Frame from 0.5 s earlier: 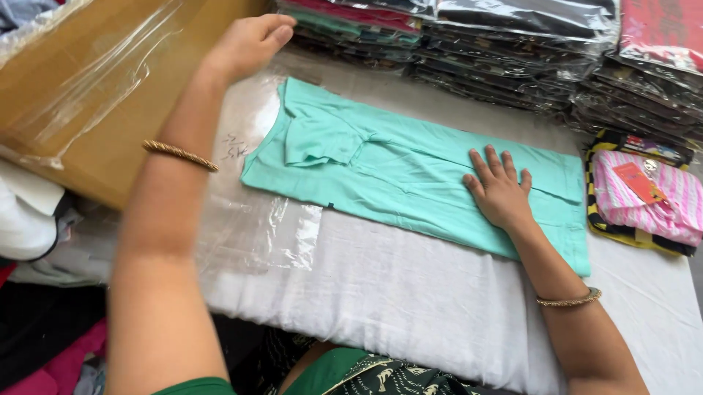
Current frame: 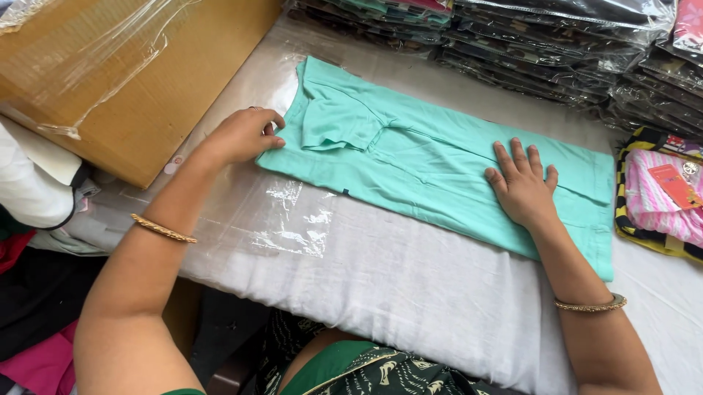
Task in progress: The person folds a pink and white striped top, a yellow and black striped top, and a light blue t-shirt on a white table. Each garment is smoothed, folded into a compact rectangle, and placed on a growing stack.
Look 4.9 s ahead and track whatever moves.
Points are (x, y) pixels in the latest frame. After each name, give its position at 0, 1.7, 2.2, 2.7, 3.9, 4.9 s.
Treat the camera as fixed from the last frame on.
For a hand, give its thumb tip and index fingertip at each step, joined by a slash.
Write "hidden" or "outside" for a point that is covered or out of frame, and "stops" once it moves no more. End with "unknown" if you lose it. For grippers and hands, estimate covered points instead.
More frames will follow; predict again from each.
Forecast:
left hand: (280, 143)/(280, 129) (285, 130)/(274, 124) (285, 135)/(278, 122) (293, 137)/(295, 122) (327, 98)/(322, 90) (346, 95)/(353, 84)
right hand: (488, 171)/(497, 145) (491, 170)/(500, 145) (490, 172)/(500, 145) (349, 159)/(340, 129) (397, 65)/(393, 56) (327, 137)/(324, 126)

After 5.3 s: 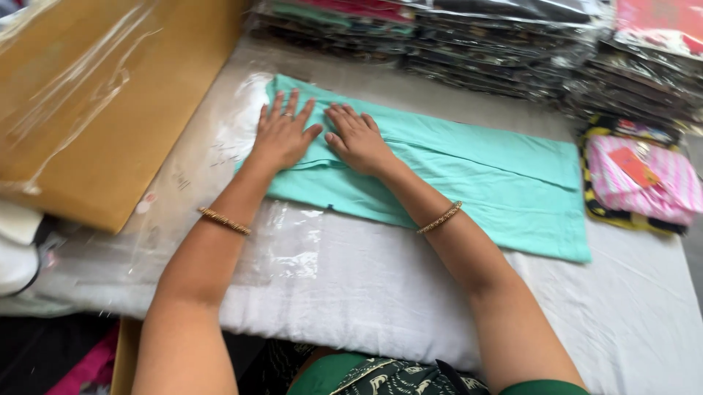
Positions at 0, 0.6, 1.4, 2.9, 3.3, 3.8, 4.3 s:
light turquoise t-shirt: (428, 173) (411, 162) (401, 159) (405, 167) (403, 165) (393, 163) (405, 150)
left hand: (322, 126)/(314, 97) (320, 129)/(310, 95) (366, 191)/(371, 157) (505, 243)/(514, 234) (496, 234)/(501, 232) (506, 255)/(542, 255) (514, 228)/(540, 228)
right hand: (330, 137)/(331, 112) (548, 195)/(567, 170) (546, 159)/(562, 156) (513, 129)/(518, 121) (516, 128)/(521, 118) (508, 131)/(502, 111) (527, 119)/(544, 112)

